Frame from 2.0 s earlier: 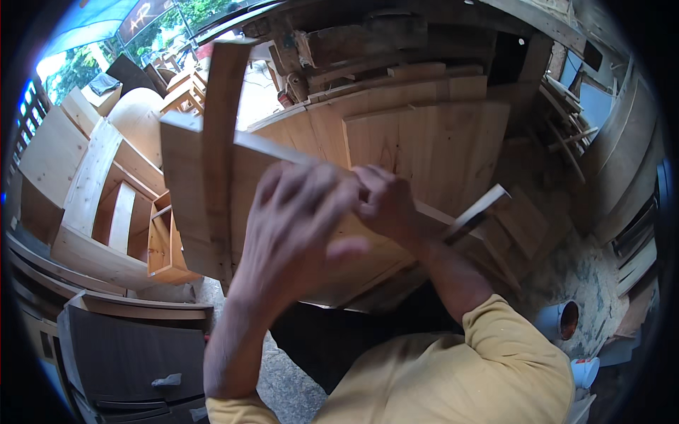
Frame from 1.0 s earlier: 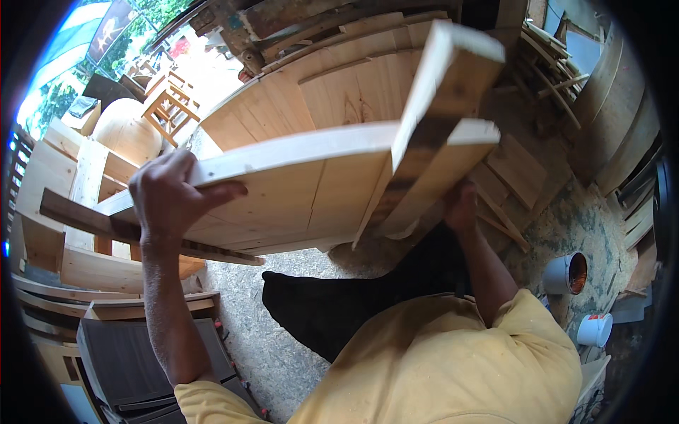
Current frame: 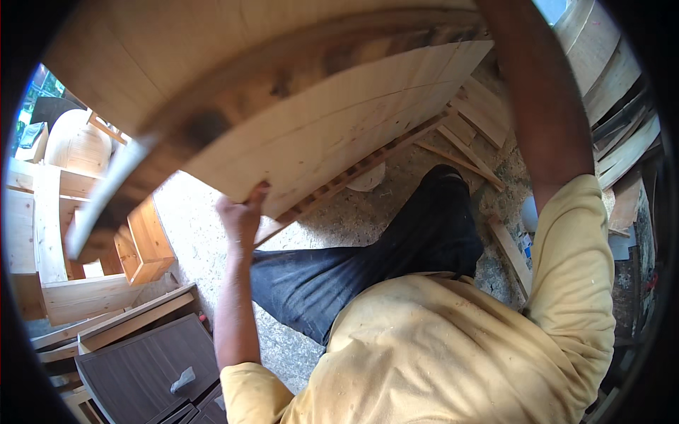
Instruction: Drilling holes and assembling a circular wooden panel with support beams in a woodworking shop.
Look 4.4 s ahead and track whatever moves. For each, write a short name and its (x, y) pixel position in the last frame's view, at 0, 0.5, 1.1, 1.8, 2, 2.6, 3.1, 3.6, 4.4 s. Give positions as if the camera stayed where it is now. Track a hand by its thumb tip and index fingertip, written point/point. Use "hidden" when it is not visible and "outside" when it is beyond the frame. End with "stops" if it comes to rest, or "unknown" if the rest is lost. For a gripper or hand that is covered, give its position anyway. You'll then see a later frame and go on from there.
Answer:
wooden panel with two support beams: (318, 111) (349, 101) (348, 105) (322, 104) (323, 105) (322, 102) (317, 107) (306, 94) (300, 90)
teal cordless drill: hidden hidden hidden (511, 240) (534, 210) (418, 137) (414, 152) (402, 165) (417, 176)
left hand: (262, 182)/(259, 179) (315, 164)/(307, 162) (279, 164)/(265, 164) (256, 113)/(241, 119) (262, 111)/(237, 119) (268, 98)/(240, 117) (272, 103)/(244, 114) (270, 108)/(239, 128) (272, 120)/(235, 136)
right hand: outside (323, 5)/outside (457, 259)/(455, 257) (500, 255)/(500, 249) (517, 228)/(516, 203) (401, 168)/(393, 131) (398, 176)/(389, 151) (372, 194)/(377, 170) (381, 209)/(382, 193)

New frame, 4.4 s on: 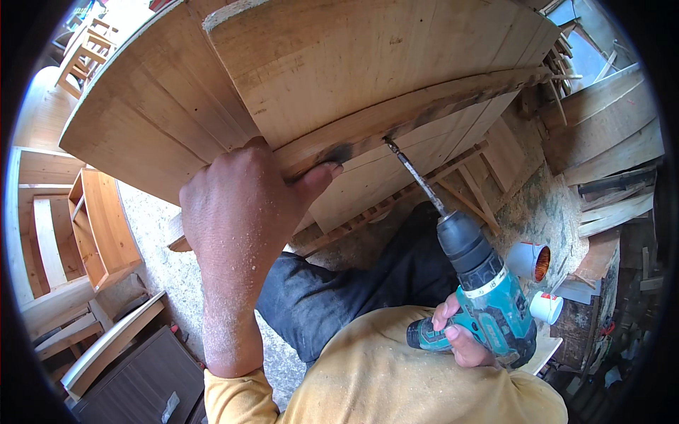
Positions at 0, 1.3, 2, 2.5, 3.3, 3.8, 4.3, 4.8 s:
wooden panel with two support beams: (382, 143) (414, 137) (435, 139) (431, 147) (407, 136) (401, 128) (425, 121) (414, 118)
teal cordless drill: (491, 307) (487, 295) (475, 302) (483, 292) (518, 223) (530, 236) (536, 242) (533, 251)
left hand: (328, 179)/(259, 189) (367, 139)/(389, 124) (363, 140)/(374, 129) (363, 134)/(370, 125) outside outside outside outside
right hand: (446, 328)/(450, 312) (452, 310)/(451, 299) (445, 317)/(477, 287) (457, 314)/(472, 287) (495, 245)/(498, 209) (496, 259)/(496, 230) (508, 269)/(500, 237) (508, 280)/(506, 253)

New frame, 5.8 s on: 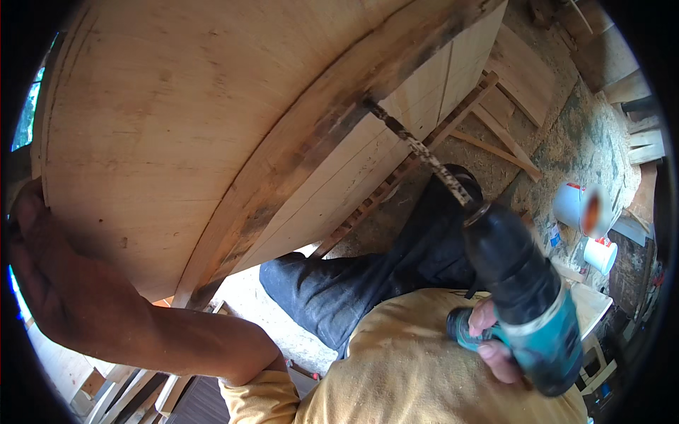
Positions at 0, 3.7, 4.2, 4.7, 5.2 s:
wooden panel with two support beams: (302, 154) hidden hidden hidden (303, 171)
teal cordless drill: (539, 329) (557, 318) (563, 321) (574, 304) (568, 289)
right hand: (462, 284)/(464, 280) (500, 354)/(509, 316) (496, 341)/(504, 315) (527, 350)/(526, 313) (524, 335)/(532, 270)

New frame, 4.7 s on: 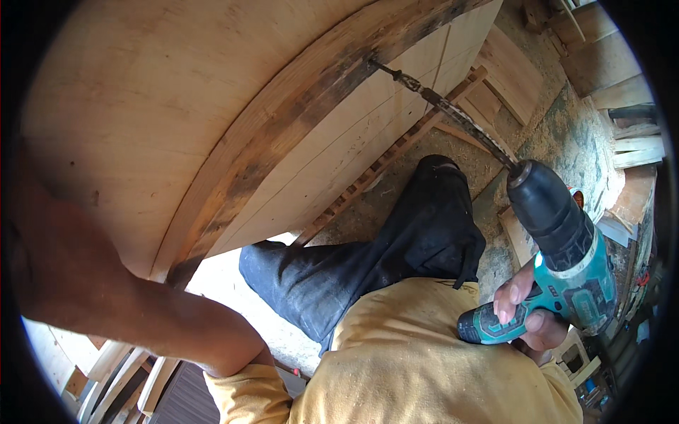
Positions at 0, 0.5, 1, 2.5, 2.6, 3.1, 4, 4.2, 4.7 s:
wooden panel with two support beams: hidden (297, 134) (312, 135) (312, 135) (312, 135) (312, 135) (296, 121) (319, 112) (297, 148)
teal cordless drill: (571, 276) (564, 261) (566, 263) (561, 235) (561, 236) (559, 242) (552, 230) (554, 238) (558, 257)
right hand: (528, 324)/(522, 288) (523, 309)/(526, 244) (529, 308)/(534, 232) (530, 272)/(536, 215) (529, 271)/(535, 213) (535, 270)/(543, 223) (529, 256)/(538, 213) (530, 262)/(539, 221) (531, 277)/(543, 235)

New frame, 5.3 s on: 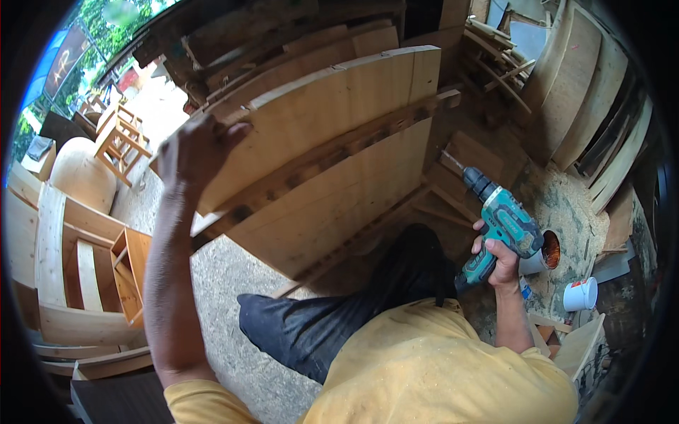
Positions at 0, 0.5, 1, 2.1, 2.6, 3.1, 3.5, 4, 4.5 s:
wooden panel with two support beams: (324, 180) (305, 183) (309, 183) (316, 176) (319, 168) (317, 168) (318, 168) (308, 152) (301, 170)
teal cordless drill: (507, 220) (454, 207) (434, 202) (450, 233) (463, 220) (474, 232) (459, 229) (452, 225) (450, 220)
left hand: (243, 131)/(209, 141) (189, 156)/(168, 153) (245, 116)/(224, 103) (262, 111)/(229, 99) (275, 106)/(242, 97) (277, 105)/(244, 98) (273, 107)/(241, 102) (263, 108)/(240, 98) (351, 157)/(362, 157)
right hand: (488, 241)/(488, 212) (437, 231)/(433, 203) (415, 225)/(410, 205) (428, 242)/(421, 234) (424, 255)/(426, 239) (426, 273)/(436, 269) (424, 261)/(423, 242) (420, 259)/(420, 240) (416, 243)/(417, 225)

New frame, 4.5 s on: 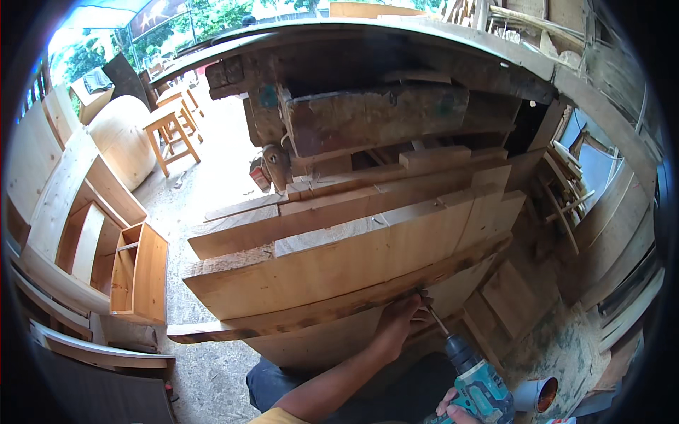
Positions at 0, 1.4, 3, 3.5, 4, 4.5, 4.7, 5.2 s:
wooden panel with two support beams: (366, 297) (366, 297) (388, 302) (376, 290) (389, 293) (395, 291) (393, 289) (397, 295)
teal cordless drill: (481, 390) (479, 387) (502, 355) (513, 352) (520, 373) (524, 381) (521, 376) (522, 363)
left hand: (415, 298)/(424, 298) (413, 282)/(421, 282) (383, 174)/(376, 138) (364, 202)/(356, 171) (361, 200)/(353, 183) (349, 219)/(351, 208) (342, 231)/(351, 223) (454, 273)/(465, 276)
right hand: (442, 401)/(449, 385) (451, 405)/(455, 392) (477, 373)/(485, 345) (486, 374)/(495, 346) (484, 400)/(482, 382) (485, 407)/(483, 390) (481, 403)/(480, 386) (494, 384)/(497, 365)

